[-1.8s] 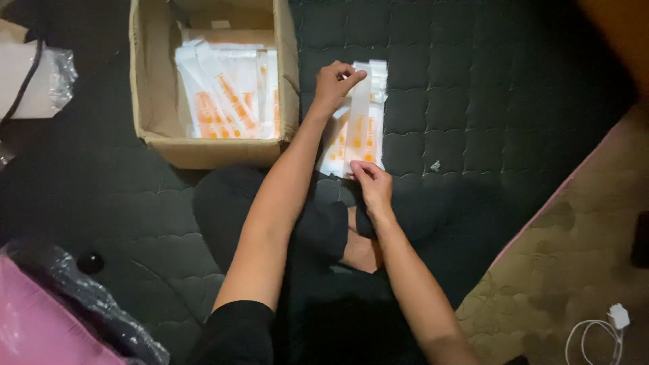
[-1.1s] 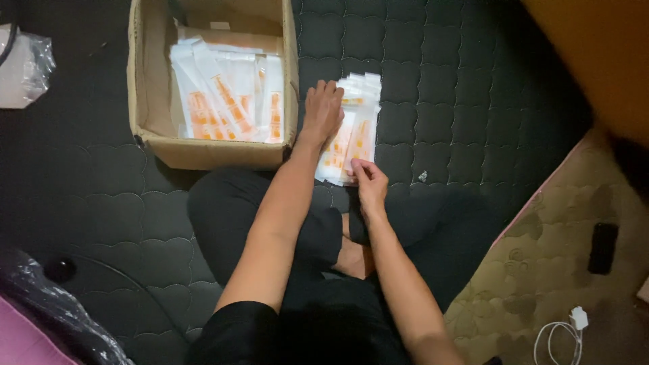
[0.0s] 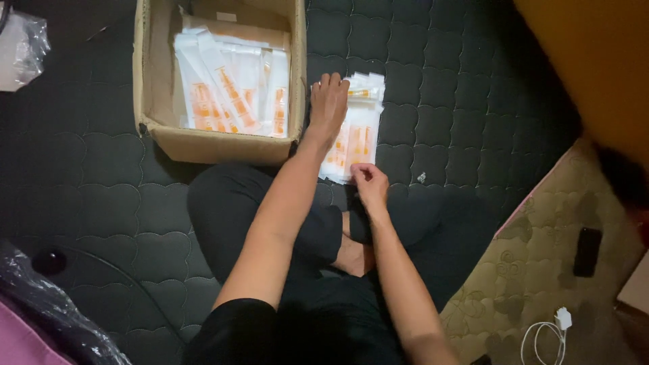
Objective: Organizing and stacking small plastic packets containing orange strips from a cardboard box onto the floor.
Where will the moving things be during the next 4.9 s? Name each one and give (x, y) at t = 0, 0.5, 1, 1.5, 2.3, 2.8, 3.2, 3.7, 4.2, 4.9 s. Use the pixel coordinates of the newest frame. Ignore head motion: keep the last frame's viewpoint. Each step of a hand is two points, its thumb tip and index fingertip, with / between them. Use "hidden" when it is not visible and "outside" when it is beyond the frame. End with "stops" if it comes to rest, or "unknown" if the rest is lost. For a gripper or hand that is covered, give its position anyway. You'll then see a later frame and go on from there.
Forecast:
translucent plastic packet with orange print: hidden hidden hidden hidden (224, 49) (376, 178) (374, 172) (373, 167) (370, 167) (387, 180)
left hand: (339, 94)/(344, 92) (378, 106)/(377, 87) (240, 35)/(238, 17) (221, 35)/(199, 0) (209, 16)/(206, 15) (353, 154)/(349, 154) (340, 154)/(338, 152) (334, 155)/(333, 150) (333, 157)/(334, 154) (348, 199)/(346, 192)
right hand: (351, 169)/(354, 168) (356, 171)/(359, 171) (278, 93)/(278, 87) (235, 46)/(241, 57) (223, 28)/(228, 32) (359, 161)/(359, 158) (401, 182)/(401, 178) (417, 173)/(416, 166) (413, 173)/(412, 166) (404, 156)/(408, 151)

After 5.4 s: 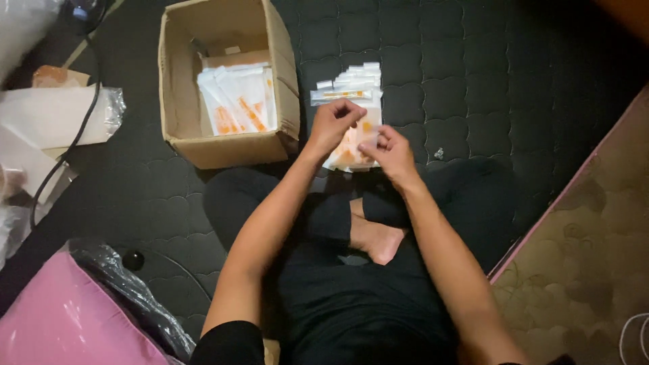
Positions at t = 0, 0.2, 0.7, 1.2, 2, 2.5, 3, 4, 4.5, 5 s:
translucent plastic packet with orange print: (367, 137) (361, 153) (357, 157) (357, 158) (390, 145) (370, 139) (378, 129) (377, 129) (390, 144) (369, 142)
left hand: (364, 112)/(363, 112) (359, 103)/(357, 102) (353, 110)/(351, 108) (354, 110)/(352, 108) (336, 131)/(333, 128) (340, 141)/(340, 140) (328, 138)/(328, 138) (326, 138)/(326, 138) (349, 177)/(350, 163) (364, 127)/(362, 124)
right hand: (362, 148)/(369, 132) (358, 170)/(361, 166) (353, 193)/(353, 192) (354, 196)/(353, 193) (426, 161)/(432, 159) (352, 141)/(356, 143) (409, 128)/(414, 134) (407, 130)/(410, 130) (415, 121)/(416, 121) (367, 132)/(369, 127)

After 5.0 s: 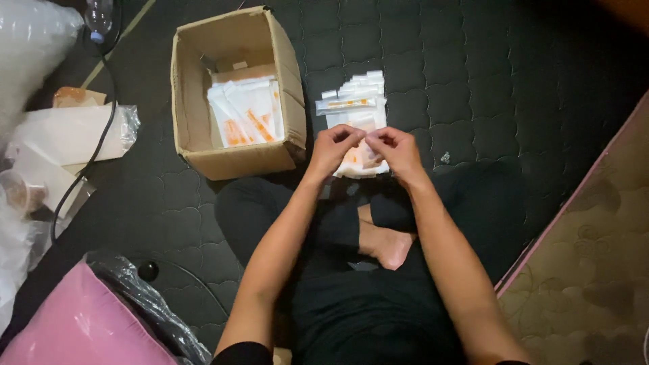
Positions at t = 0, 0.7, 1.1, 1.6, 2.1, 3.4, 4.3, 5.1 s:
translucent plastic packet with orange print: (370, 150) (363, 158) (361, 157) (361, 155) (360, 157) (358, 161) (361, 166) (396, 153)
left hand: (364, 136)/(362, 133) (359, 116)/(359, 116) (356, 115)/(354, 116) (355, 115)/(354, 115) (353, 125)/(351, 128) (354, 114)/(352, 118) (358, 121)/(356, 124) (344, 152)/(345, 151)
right hand: (367, 140)/(370, 135) (369, 195)/(368, 192) (368, 200)/(368, 194) (370, 198)/(369, 193) (369, 195)/(370, 195) (370, 187)/(360, 188) (375, 206)/(365, 205) (419, 165)/(416, 166)

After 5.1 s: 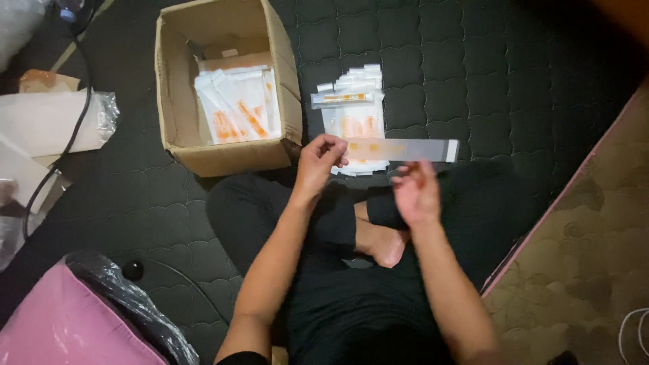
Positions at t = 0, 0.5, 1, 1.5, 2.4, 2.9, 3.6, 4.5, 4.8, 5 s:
translucent plastic packet with orange print: (399, 150) (385, 152) (379, 149) (378, 149) (387, 150) (364, 146) (354, 150) (354, 151) (353, 144) (358, 145)
left hand: (345, 147)/(346, 146) (339, 155)/(341, 154) (327, 149)/(329, 150) (326, 150)/(327, 151) (364, 194)/(367, 187) (358, 123)/(355, 128) (344, 105)/(342, 108) (342, 108)/(341, 112) (353, 122)/(351, 122) (362, 129)/(358, 126)
right hand: (421, 162)/(419, 163) (368, 153)/(372, 152) (412, 143)/(416, 146) (411, 144)/(415, 145) (393, 113)/(393, 118) (361, 141)/(361, 140) (360, 198)/(360, 201) (362, 196)/(365, 190) (353, 166)/(369, 141) (354, 153)/(362, 127)

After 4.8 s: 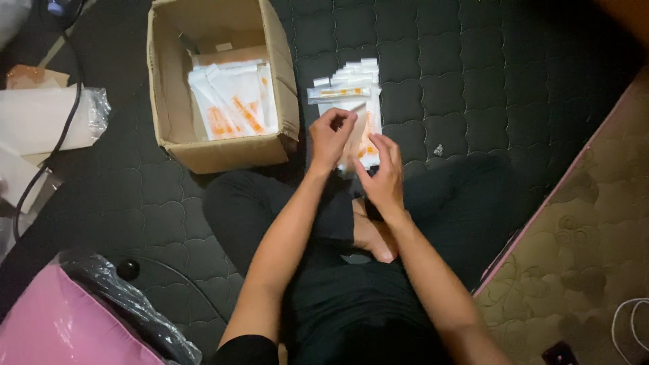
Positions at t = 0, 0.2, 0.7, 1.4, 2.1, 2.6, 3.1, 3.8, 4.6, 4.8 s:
translucent plastic packet with orange print: (354, 139) (359, 140) (360, 149) (348, 148) (351, 160) (351, 159) (348, 158) (356, 132) (365, 113) (369, 109)
left hand: (354, 117)/(352, 117) (363, 125)/(359, 121) (362, 117)/(354, 114) (352, 112)/(347, 122) (352, 111)/(346, 120) (350, 111)/(346, 120) (348, 111)/(345, 119) (331, 104)/(330, 108) (335, 100)/(335, 91) (332, 97)/(329, 86)
right hand: (354, 162)/(370, 136) (355, 149)/(363, 123) (363, 133)/(367, 128) (345, 151)/(347, 152) (355, 207)/(355, 204) (357, 206)/(355, 202) (350, 201)/(352, 197) (355, 124)/(358, 111) (368, 108)/(371, 99) (370, 107)/(374, 99)

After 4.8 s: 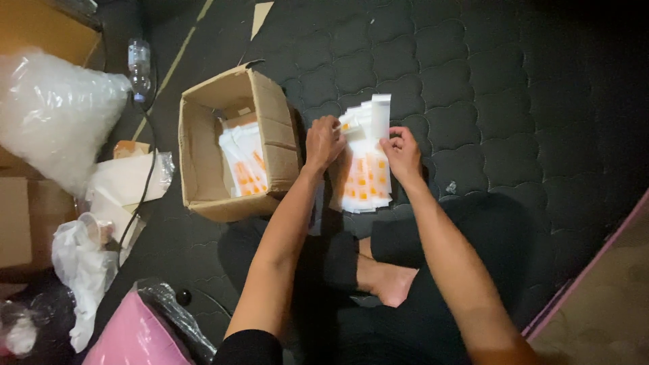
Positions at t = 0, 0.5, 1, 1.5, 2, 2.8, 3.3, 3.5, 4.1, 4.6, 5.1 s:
translucent plastic packet with orange print: hidden hidden hidden hidden hidden hidden (261, 142) (248, 144) (306, 245) (335, 228) (342, 215)
narrow clear packet with orange contents: (340, 129) (333, 124) (342, 124) (358, 134) (348, 140) stops
left hand: (341, 136)/(337, 126) (337, 135)/(329, 123) (345, 135)/(340, 122) (360, 147)/(362, 121) (242, 132)/(236, 124) (252, 156)/(248, 143) (230, 122)/(223, 119) (216, 115)/(223, 116) (274, 220)/(275, 215) (304, 220)/(305, 219) (299, 217)/(299, 214)
right hand: (381, 141)/(386, 131) (362, 151)/(366, 142) (366, 150)/(373, 142) (391, 129)/(394, 127) (384, 143)/(385, 136) (263, 154)/(271, 136) (255, 138)/(260, 134) (235, 134)/(240, 136) (275, 237)/(282, 238) (332, 227)/(333, 225) (400, 213)/(398, 205)

